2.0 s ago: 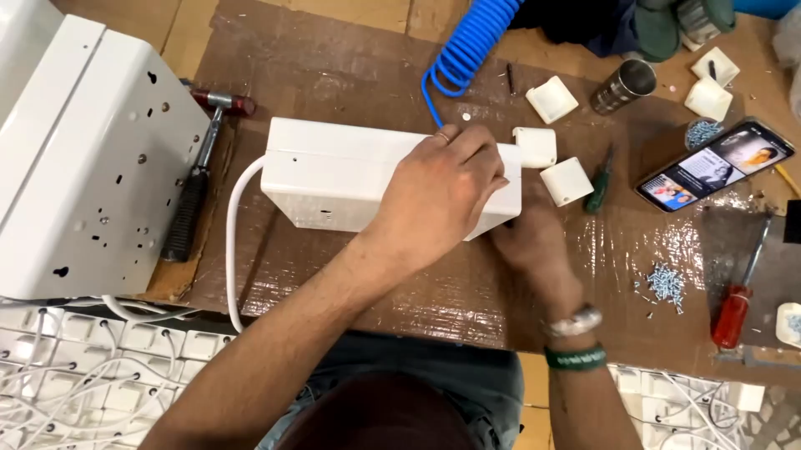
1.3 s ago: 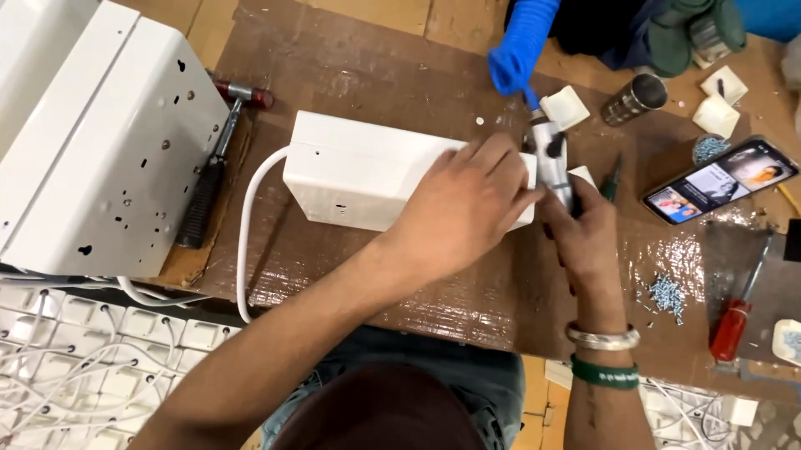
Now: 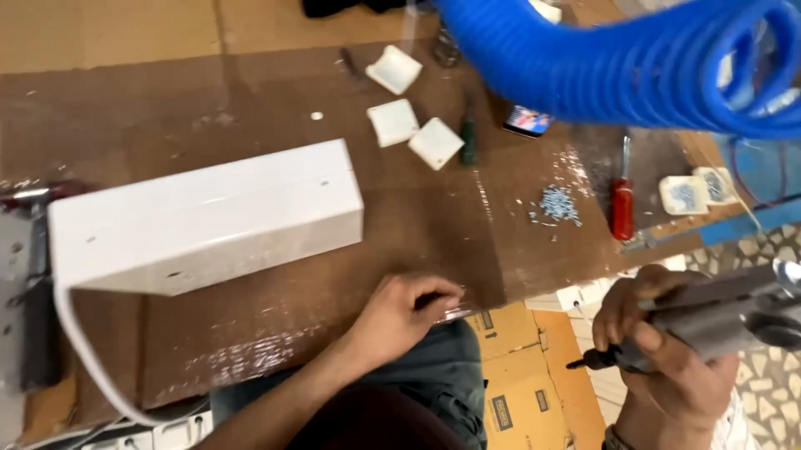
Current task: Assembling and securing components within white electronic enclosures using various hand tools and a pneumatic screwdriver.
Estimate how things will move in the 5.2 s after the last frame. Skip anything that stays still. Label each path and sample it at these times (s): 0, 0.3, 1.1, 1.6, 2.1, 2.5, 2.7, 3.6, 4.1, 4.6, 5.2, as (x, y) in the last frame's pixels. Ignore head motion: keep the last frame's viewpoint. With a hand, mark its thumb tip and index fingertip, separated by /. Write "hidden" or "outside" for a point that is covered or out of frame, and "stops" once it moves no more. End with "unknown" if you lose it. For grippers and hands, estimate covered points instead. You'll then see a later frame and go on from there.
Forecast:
silver pneumatic screwdriver: (707, 323) (762, 359) (481, 250) (411, 207) (417, 219) (417, 219) (417, 219) (416, 214) (413, 215) (405, 221) (387, 212)
small white tray of screws: (682, 195) (682, 195) (682, 195) (682, 195) (668, 195) (575, 171) (491, 170) (490, 164) stops
left hand: (452, 301)/(455, 293) (498, 251)/(500, 246) (442, 260)/(452, 250) (388, 300)/(397, 283) (406, 295)/(418, 281) (415, 281)/(430, 262) (425, 270)/(440, 250) (487, 361)/(527, 331) outside/(450, 444) (333, 366)/(338, 354) (320, 336)/(314, 326)
right hand: (647, 332)/(651, 291) (700, 360)/(707, 322) (478, 265)/(497, 233) (438, 226)/(447, 199) (657, 208)/(669, 203) (570, 196)/(581, 188) (501, 195)/(505, 183) (427, 248)/(448, 206) (407, 244)/(435, 197) (436, 217)/(463, 179) (371, 228)/(394, 183)

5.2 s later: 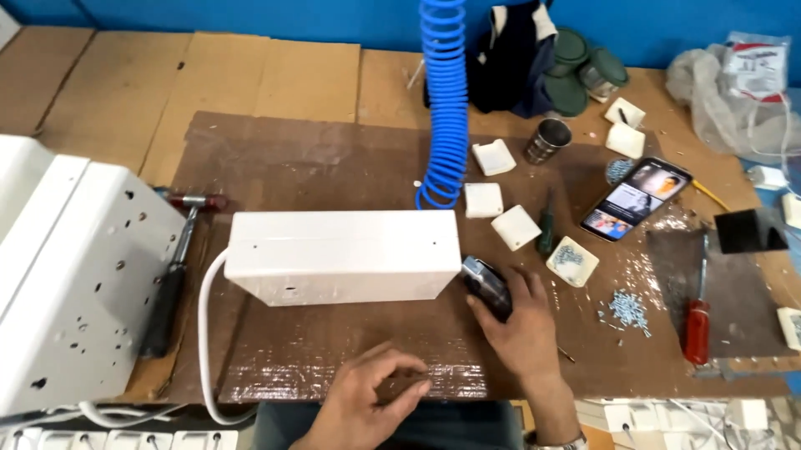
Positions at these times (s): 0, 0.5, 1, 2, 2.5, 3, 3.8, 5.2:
silver pneumatic screwdriver: (489, 288) (505, 293) (521, 298) stops
white enclosure with power cord: (343, 254) (343, 254) (343, 254) (369, 283) (353, 278) (315, 286) (339, 280) (366, 280)
black smartphone: (636, 199) (636, 199) (636, 199) (636, 199) (636, 199) (655, 193) (651, 199) (633, 201)

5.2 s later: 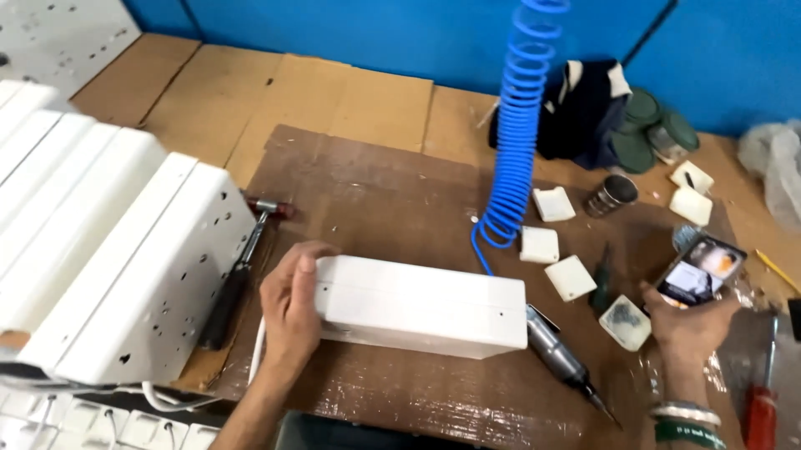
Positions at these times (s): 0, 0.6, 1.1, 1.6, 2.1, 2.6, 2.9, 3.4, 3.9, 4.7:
white enclosure with power cord: (419, 306) (421, 303) (398, 327) (385, 340) (425, 285) (418, 311) (417, 309) (421, 308) (418, 304) (421, 286)
black smartphone: (698, 273) (456, 50) (423, 32) (414, 31) (422, 37) (422, 37) (422, 37) hidden hidden hidden
right hand: (645, 290)/(721, 291) (423, 87)/(468, 47) (399, 59)/(439, 42) (398, 62)/(453, 34) (504, 233)/(499, 201) (526, 309)/(509, 280) (531, 302)/(506, 282) (551, 295)/(510, 284) (551, 286)/(511, 277) (563, 276)/(528, 268)

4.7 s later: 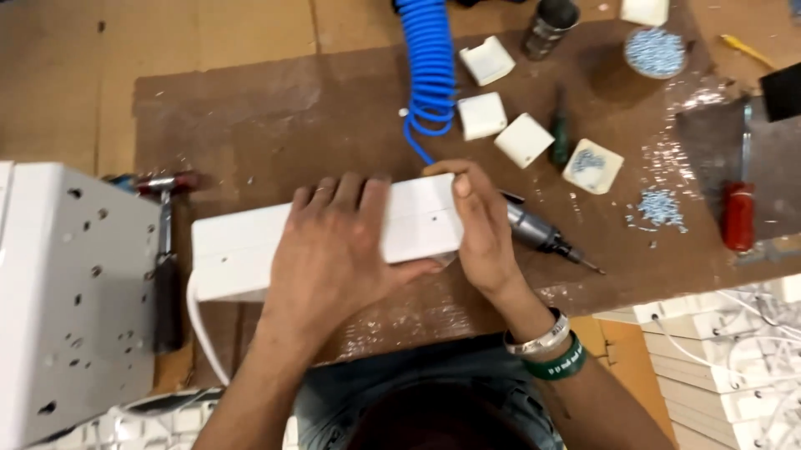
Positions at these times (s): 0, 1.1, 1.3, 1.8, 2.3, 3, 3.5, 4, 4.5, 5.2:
silver pneumatic screwdriver: (536, 233) (536, 233) (536, 233) (536, 233) (536, 233) (536, 233) (536, 233) (536, 233) (495, 229) (507, 285)
white enclosure with power cord: (325, 238) (296, 247) stops
small screw: hidden hidden hidden hidden hidden hidden hidden (369, 358) (309, 323) (331, 344)
left hand: (438, 270)/(377, 185) (446, 355)/(416, 323) (451, 347)/(423, 316) (452, 329)/(444, 302) (350, 323)/(347, 314) (170, 396)/(163, 376) (225, 371)/(223, 352) (349, 376)/(348, 348) (296, 339)/(304, 324) (316, 355)/(329, 336)
right hand: (464, 178)/(432, 177) (613, 223)/(617, 213) (613, 222)/(616, 213) (479, 319)/(479, 295) (446, 250)/(454, 235) (291, 370)/(282, 351) (294, 361)/(289, 348) (380, 352)/(395, 341) (464, 232)/(472, 179) (496, 286)/(495, 273)

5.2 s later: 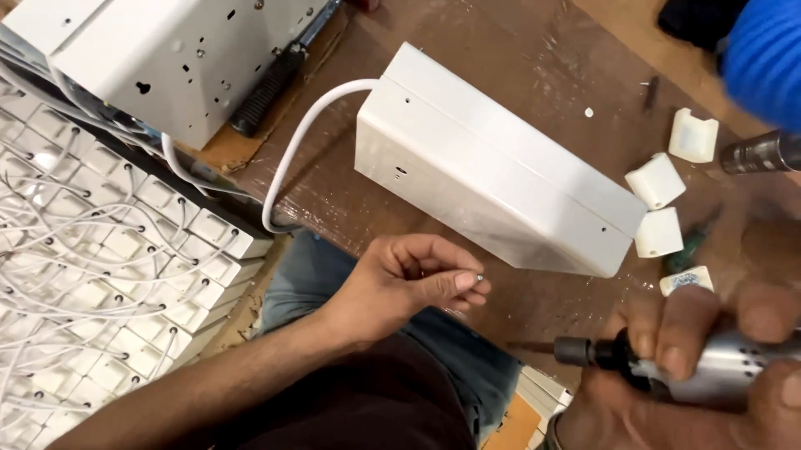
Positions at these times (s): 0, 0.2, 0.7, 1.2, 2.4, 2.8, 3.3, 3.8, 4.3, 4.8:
silver pneumatic screwdriver: (701, 369) (702, 346) (691, 326) (720, 412) outside outside outside outside outside outside
small screw: (479, 278) (486, 289) (490, 299) (537, 340) hidden hidden hidden hidden hidden hidden
left hand: (462, 276)/(478, 270) (465, 293)/(482, 278) (468, 300)/(485, 291) (523, 341)/(532, 333) (608, 242)/(655, 164) (590, 232)/(645, 145) (592, 235)/(653, 143) (599, 234)/(648, 139) (601, 237)/(647, 141) (610, 264)/(655, 182)
right hand: (752, 374)/(753, 362) (768, 365)/(751, 331) (719, 335)/(719, 296) outside (795, 240)/outside outside outside (792, 239)/outside outside outside

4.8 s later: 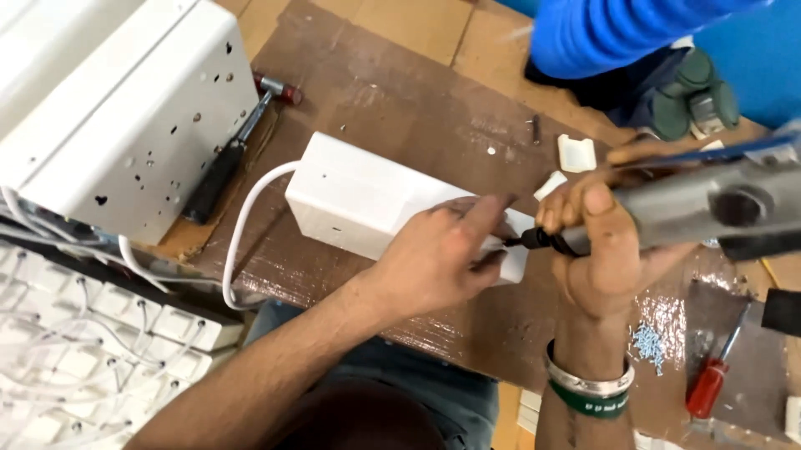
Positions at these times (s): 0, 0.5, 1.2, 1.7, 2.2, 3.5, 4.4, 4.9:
silver pneumatic screwdriver: (676, 210) outside outside outside hidden (415, 141) (319, 66) (334, 73)
left hand: (500, 264)/(510, 195) (625, 382)/(639, 364) (642, 338)/(642, 340) (629, 347)/(628, 348) (420, 392)/(426, 384) (301, 208)/(269, 160) (282, 164)/(222, 105) (287, 171)/(231, 112)
right hand: (594, 185)/(638, 148) outside outside outside (699, 332)/(681, 339) (438, 289)/(426, 253) (293, 125)/(288, 12) (306, 125)/(309, 37)

